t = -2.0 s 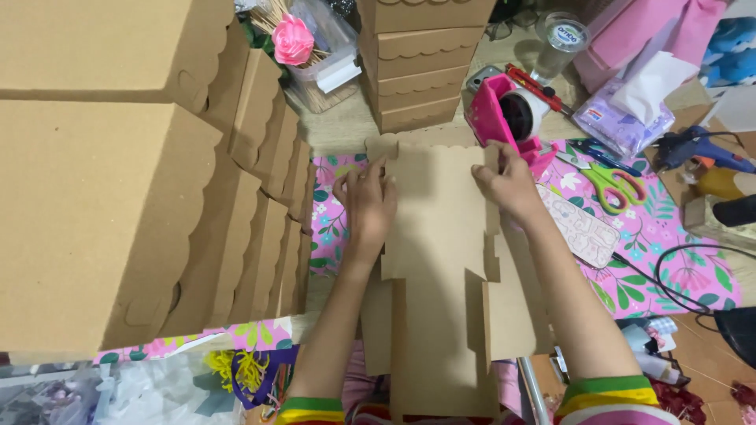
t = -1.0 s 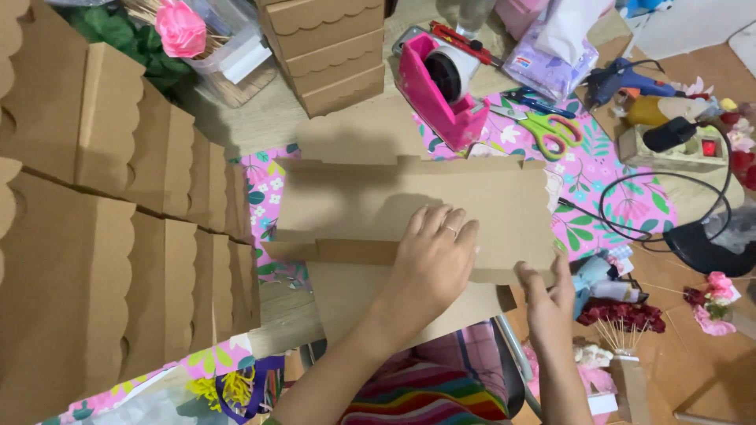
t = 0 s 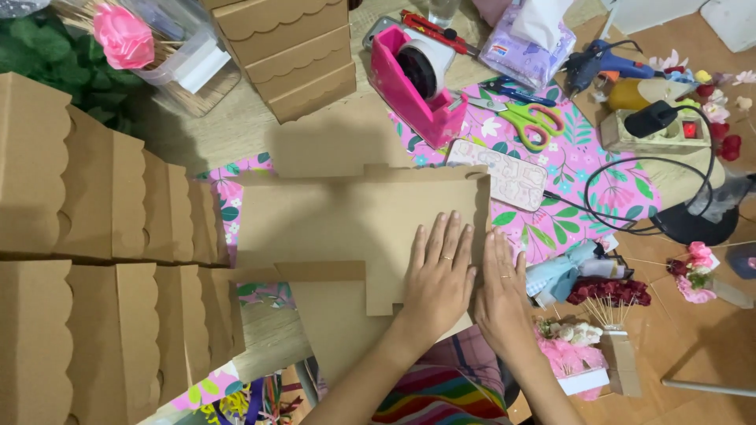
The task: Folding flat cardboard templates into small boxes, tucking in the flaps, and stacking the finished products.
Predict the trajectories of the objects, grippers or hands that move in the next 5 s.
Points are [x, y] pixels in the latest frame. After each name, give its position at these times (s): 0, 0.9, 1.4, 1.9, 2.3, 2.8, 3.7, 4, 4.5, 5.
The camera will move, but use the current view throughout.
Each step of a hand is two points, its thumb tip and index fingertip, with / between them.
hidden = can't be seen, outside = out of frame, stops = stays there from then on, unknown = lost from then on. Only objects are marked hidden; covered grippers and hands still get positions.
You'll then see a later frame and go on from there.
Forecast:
scalloped brown cardboard box template: [369, 230] [365, 231] [365, 231] [362, 234] [364, 232] [362, 236] [371, 234] [408, 231] [426, 220] [423, 226]
left hand: [474, 264]/[472, 227] [474, 217]/[481, 185] [479, 215]/[480, 188] [474, 215]/[475, 182] [473, 213]/[473, 180] [473, 214]/[471, 180] [424, 220]/[431, 196] [440, 296]/[435, 212] [449, 282]/[440, 191] [438, 250]/[424, 203]
right hand: [484, 278]/[489, 235] [490, 291]/[487, 237] [462, 288]/[477, 240] [488, 272]/[489, 268] [485, 237]/[485, 240] [480, 198]/[476, 203] [499, 228]/[492, 228] [537, 222]/[550, 236] [557, 204]/[565, 218] [552, 203]/[554, 216]

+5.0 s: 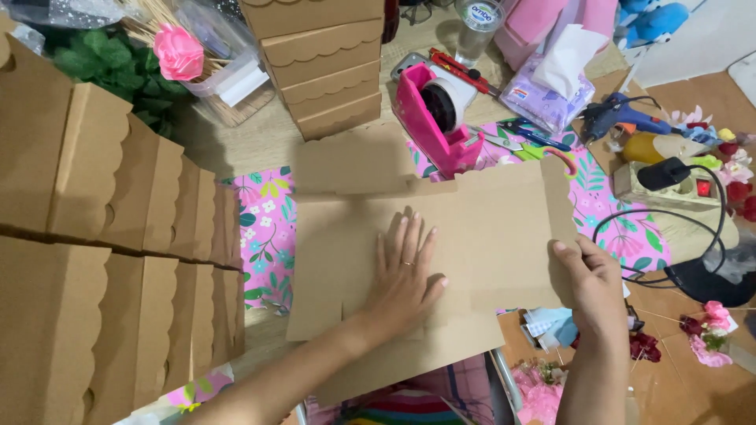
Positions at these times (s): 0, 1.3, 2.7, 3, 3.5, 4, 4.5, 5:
scalloped brown cardboard box template: [431, 254] [420, 269] stops
left hand: [444, 279]/[435, 231] [465, 277]/[453, 219] [451, 255]/[444, 215] [450, 255]/[445, 216] [450, 255]/[445, 216] [451, 255]/[444, 215] [386, 228]/[383, 184] [392, 236]/[395, 195]
right hand: [560, 247]/[562, 259] [497, 318]/[504, 237] [486, 227]/[488, 267] [485, 224]/[489, 263] [472, 206]/[469, 239] [474, 195]/[471, 225] [467, 355]/[478, 251] [490, 307]/[493, 256]

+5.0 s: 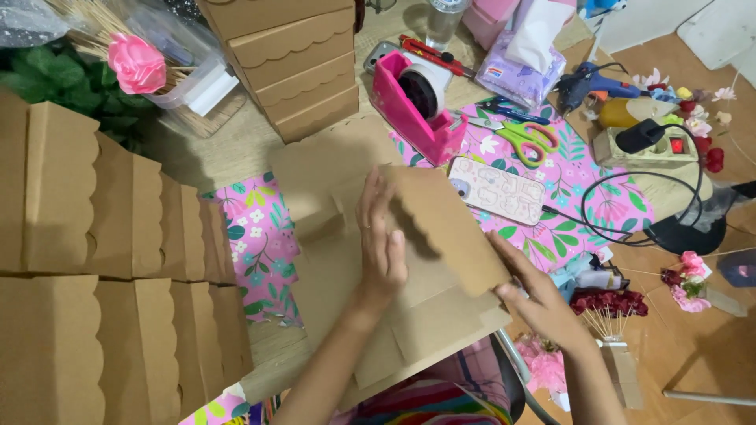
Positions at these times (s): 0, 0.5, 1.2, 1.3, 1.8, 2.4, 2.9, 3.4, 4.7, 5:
scalloped brown cardboard box template: [425, 260] [446, 230] [445, 247] [421, 258] [375, 285] [380, 286] [378, 279] [378, 267] [387, 274] [382, 276]
left hand: [394, 228]/[391, 186] [410, 237]/[410, 208] [447, 264]/[424, 222] [452, 270]/[424, 221] [299, 212]/[349, 200] [409, 261]/[412, 229] [408, 248]/[397, 212] [401, 245]/[393, 207] [419, 362]/[387, 276] [410, 352]/[357, 273]
right hand: [498, 285]/[493, 235] [525, 244]/[526, 244] [518, 258]/[520, 238] [487, 298]/[472, 235] [441, 329]/[409, 273] [403, 353]/[406, 275] [435, 309]/[433, 261] [411, 254]/[410, 209] [468, 323]/[469, 248] [441, 325]/[441, 252]

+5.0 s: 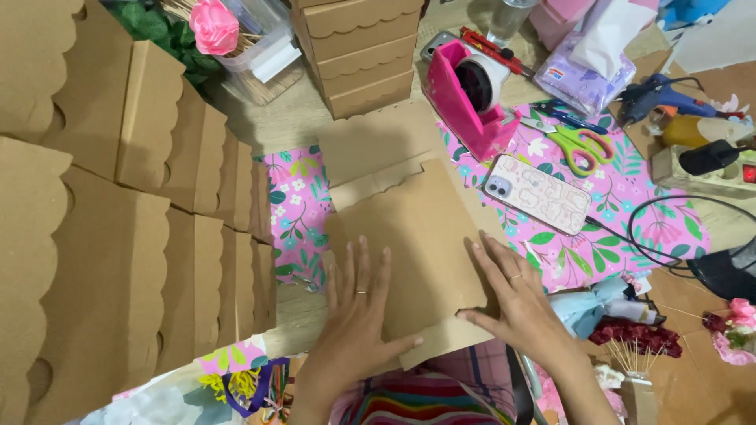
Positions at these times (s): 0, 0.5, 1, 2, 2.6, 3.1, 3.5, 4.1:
scalloped brown cardboard box template: [408, 257] [428, 248] [455, 223] [403, 212] [405, 207] [408, 220] [407, 231] [422, 284]
left hand: [424, 337]/[385, 250] [397, 302]/[364, 246] [397, 345]/[416, 282] [410, 298]/[390, 306] [360, 298]/[311, 268] [398, 330]/[365, 274] [394, 320]/[397, 290] [394, 354]/[379, 326]
right hand: [459, 315]/[470, 243] [537, 251]/[525, 224] [528, 202]/[530, 216] [480, 311]/[470, 273] [518, 271]/[536, 240] [501, 287]/[517, 239] [476, 302]/[476, 273] [499, 347]/[493, 310]

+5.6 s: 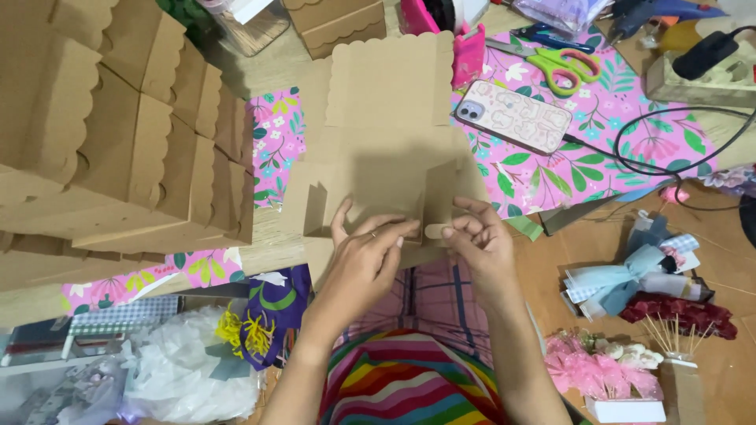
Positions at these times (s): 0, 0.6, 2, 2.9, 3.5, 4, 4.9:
scalloped brown cardboard box template: [384, 159] [392, 159] [372, 164] [340, 178] [323, 198] [330, 199] [323, 198]
left hand: [397, 240]/[422, 222] [402, 242]/[428, 224] [393, 236]/[423, 221] [273, 226]/[277, 216] [318, 278]/[325, 290] [328, 276]/[338, 292] [320, 281]/[327, 300]
right hand: [444, 231]/[458, 199] [439, 229]/[450, 202] [427, 220]/[428, 228] [328, 251]/[325, 246] [343, 281]/[347, 287] [361, 294]/[371, 276] [356, 298]/[361, 278]

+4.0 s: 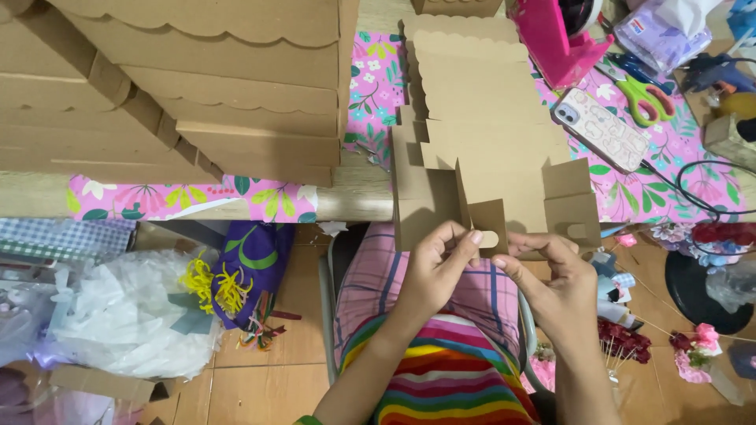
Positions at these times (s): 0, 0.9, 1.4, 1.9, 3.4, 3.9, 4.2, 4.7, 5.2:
scalloped brown cardboard box template: [494, 153] [485, 151] [484, 152] [479, 154] [507, 171] [507, 166] [516, 165] [516, 164] [529, 157]
left hand: [478, 233]/[480, 251] [465, 236]/[463, 258] [456, 234]/[456, 256] [456, 234]/[454, 256] [466, 240]/[447, 253] [482, 152]/[420, 177] [478, 163]/[446, 150] [478, 149]/[469, 146] [493, 140]/[475, 157]
right hand: [493, 259]/[509, 242] [489, 262]/[492, 243] [482, 259]/[485, 235] [476, 256]/[476, 235] [616, 231]/[606, 221] [598, 173]/[591, 166] [563, 184]/[582, 151] [574, 162]/[564, 149] [591, 168]/[567, 187]

